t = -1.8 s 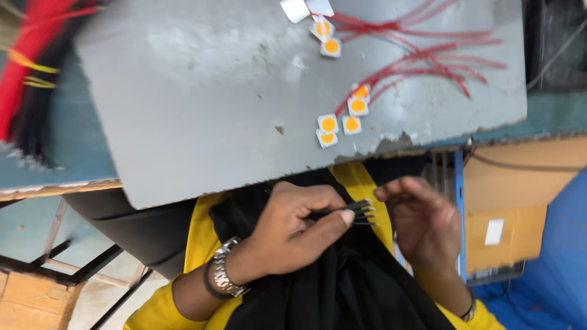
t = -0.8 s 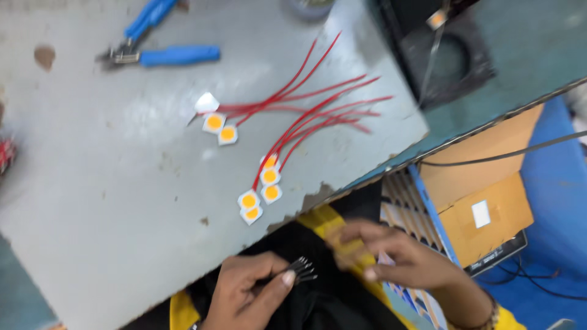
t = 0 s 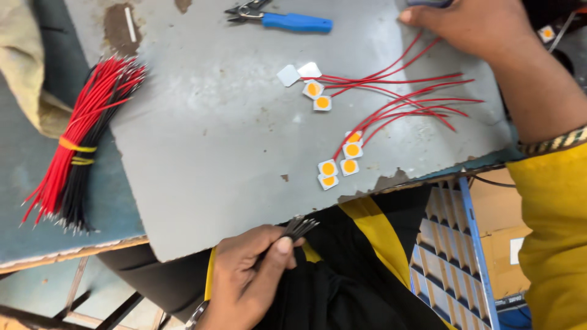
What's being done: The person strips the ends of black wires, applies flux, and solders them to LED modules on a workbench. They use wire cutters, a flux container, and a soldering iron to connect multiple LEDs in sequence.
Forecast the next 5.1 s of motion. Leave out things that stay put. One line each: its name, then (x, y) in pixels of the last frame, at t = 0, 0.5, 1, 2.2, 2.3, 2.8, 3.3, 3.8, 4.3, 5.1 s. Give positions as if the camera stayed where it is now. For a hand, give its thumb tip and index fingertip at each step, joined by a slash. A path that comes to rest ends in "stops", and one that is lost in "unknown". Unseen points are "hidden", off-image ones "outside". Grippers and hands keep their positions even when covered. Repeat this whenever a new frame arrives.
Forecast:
small bunch of black wires: (286, 235) (316, 233) (320, 244) (318, 241) stops
round blue flux container: (427, 3) (410, 181) (359, 213) (358, 222) (357, 223) (367, 211) (371, 208) (366, 215) stops
left hand: (285, 239)/(295, 244) (319, 235)/(317, 247) (321, 241)/(305, 260) (324, 238)/(310, 252) (324, 238)/(310, 253) (323, 238)/(307, 255) (330, 237)/(319, 247) (333, 232)/(318, 243) (334, 233)/(319, 244) (328, 233)/(315, 243)
right hand: (413, 18)/(444, 7) (394, 199)/(441, 149) (352, 221)/(428, 205) (351, 221)/(417, 218) (350, 222)/(406, 217) (361, 218)/(449, 220) (366, 220)/(460, 210) (362, 227)/(459, 220) (360, 223)/(450, 207) (359, 223)/(457, 209)

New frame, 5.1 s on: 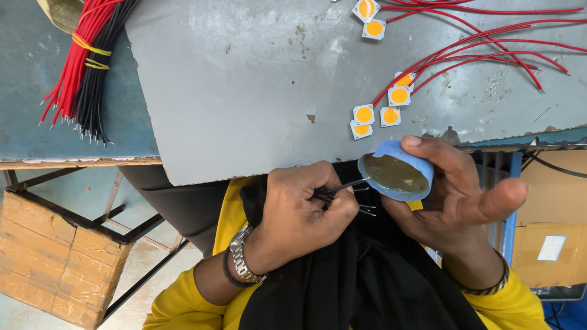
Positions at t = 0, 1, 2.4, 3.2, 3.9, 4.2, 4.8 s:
round blue flux container: (396, 171) (391, 176) (400, 166) (391, 177) (388, 181) (384, 183) (390, 175)
left hand: (347, 189)/(330, 197) (348, 190)/(333, 194) (343, 185)/(347, 173) (341, 196)/(325, 203) stops
right hand: (383, 185)/(520, 184) (381, 188)/(510, 187) (382, 179)/(533, 165) (378, 194)/(514, 196) (374, 195)/(510, 202) (369, 192)/(477, 181) (377, 189)/(509, 198)

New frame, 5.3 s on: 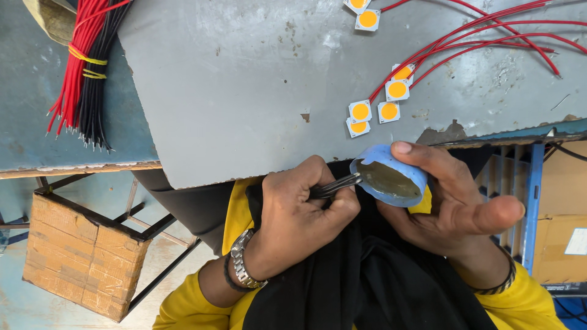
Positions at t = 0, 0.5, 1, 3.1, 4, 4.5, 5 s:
small bunch of black wires: (325, 190) (327, 190) (325, 191) (213, 123) (215, 139) (220, 145) (224, 149)
round blue flux container: (389, 176) (386, 177) (388, 172) hidden outside stops
left hand: (348, 186)/(325, 195) (351, 185)/(325, 197) (348, 186)/(324, 197) (248, 102)/(235, 100) (243, 130)/(232, 114) unknown
right hand: (378, 189)/(514, 199) (373, 186)/(500, 193) (377, 183)/(507, 190) unknown

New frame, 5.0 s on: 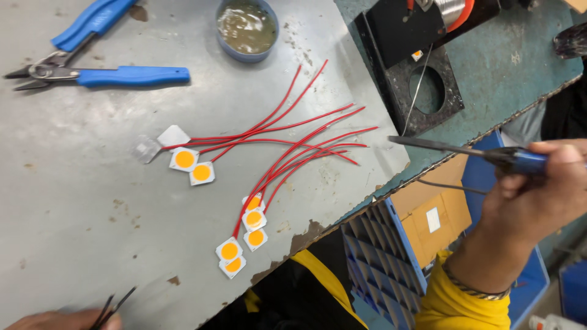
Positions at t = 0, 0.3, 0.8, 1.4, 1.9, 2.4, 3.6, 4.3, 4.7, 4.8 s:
small bunch of black wires: (88, 316) (94, 313) (91, 235) (83, 248) (92, 326) (103, 328) (113, 298) (113, 289) stops
blue-handled soldering iron: (514, 159) (484, 164) (402, 100) (178, 69) (261, 180) (243, 187) (338, 145) (352, 172) (352, 177) (356, 178)
square LED module with red wire: (145, 148) (145, 148) (145, 148) (147, 150) (209, 235) (191, 226) (192, 236) (194, 228) stops
square LED module with red wire: (173, 138) (173, 138) (173, 138) (161, 143) (181, 198) (199, 249) (209, 253) stops
right hand: (570, 157)/(538, 166) (512, 151)/(494, 162) (440, 138)/(423, 109) (189, 140)/(168, 93) (251, 224)/(254, 215) (242, 229)/(237, 227) (352, 178)/(337, 148) (390, 171)/(379, 151) (397, 167)/(387, 151) (399, 166)/(390, 152)

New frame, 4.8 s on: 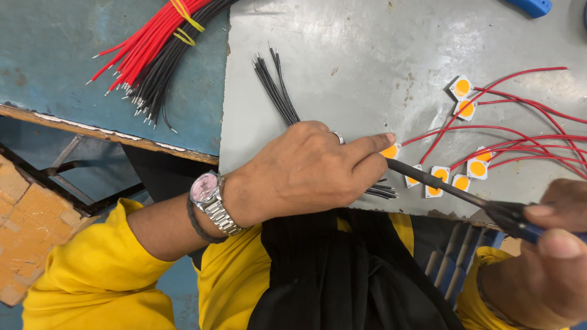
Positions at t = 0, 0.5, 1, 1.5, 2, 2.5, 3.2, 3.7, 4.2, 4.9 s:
small bunch of black wires: (310, 147) (312, 148) (313, 148) (314, 148) (312, 147) (307, 147) (305, 117) (313, 171) (308, 177) (311, 173)
blue-handled soldering iron: (512, 217) (519, 213) (533, 218) (517, 213) (530, 223) (516, 226) (503, 170) (453, 153) (447, 157) (527, 260)
square LED module with red wire: (390, 150) (391, 149) (390, 150) (391, 150) (390, 150) (386, 144) (404, 111) (406, 126) stops
square LED module with red wire: (413, 178) (413, 178) (413, 178) (413, 178) (413, 178) (413, 178) (413, 178) (399, 175) (394, 179) (395, 177)
left hand: (358, 162)/(357, 156) (361, 161)/(350, 159) (363, 162)/(352, 157) (363, 164)/(352, 160) (361, 161)/(365, 151) (359, 157)/(351, 156) (358, 138)/(358, 124) (369, 197)/(370, 183) (361, 193)/(347, 195) (362, 189)/(354, 191)
right hand: (585, 241)/(583, 222) (575, 239)/(571, 225) (579, 242)/(572, 234) (554, 238)/(547, 234) (584, 241)/(567, 236) (568, 242)/(552, 232) (464, 204)/(499, 197) (394, 182)/(440, 168) (402, 188)/(441, 178) (528, 265)/(546, 257)

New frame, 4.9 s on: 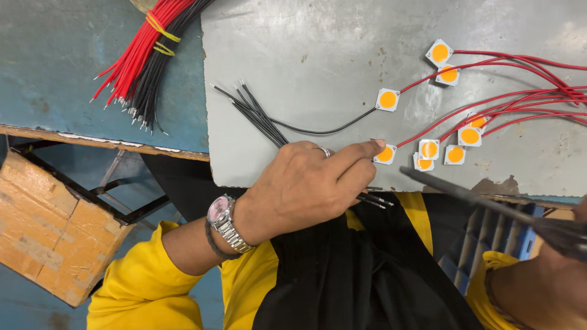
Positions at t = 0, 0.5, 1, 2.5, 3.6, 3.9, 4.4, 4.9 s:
small bunch of black wires: (303, 160) (303, 160) (304, 160) (304, 160) (306, 159) (305, 159) (283, 140) (290, 151)
blue-handled soldering iron: (559, 234) (513, 211) (518, 225) (515, 221) (529, 216) outside (573, 27) outside
square LED module with red wire: (385, 154) (386, 152) (385, 154) (385, 155) (386, 153) (386, 152) (357, 97) (369, 126)
left hand: (356, 171)/(346, 173) (356, 171)/(344, 175) (355, 172)/(346, 173) (357, 171)/(348, 173) (358, 167)/(348, 171) (357, 168)/(347, 169) (333, 122)/(326, 106) (348, 168)/(336, 159)
right hand: (560, 239)/(583, 229) (549, 229)/(542, 221) (554, 251)/(545, 237) (565, 248)/(547, 232) outside/(575, 232) outside (501, 97)/(542, 57) (484, 69)/(524, 10)

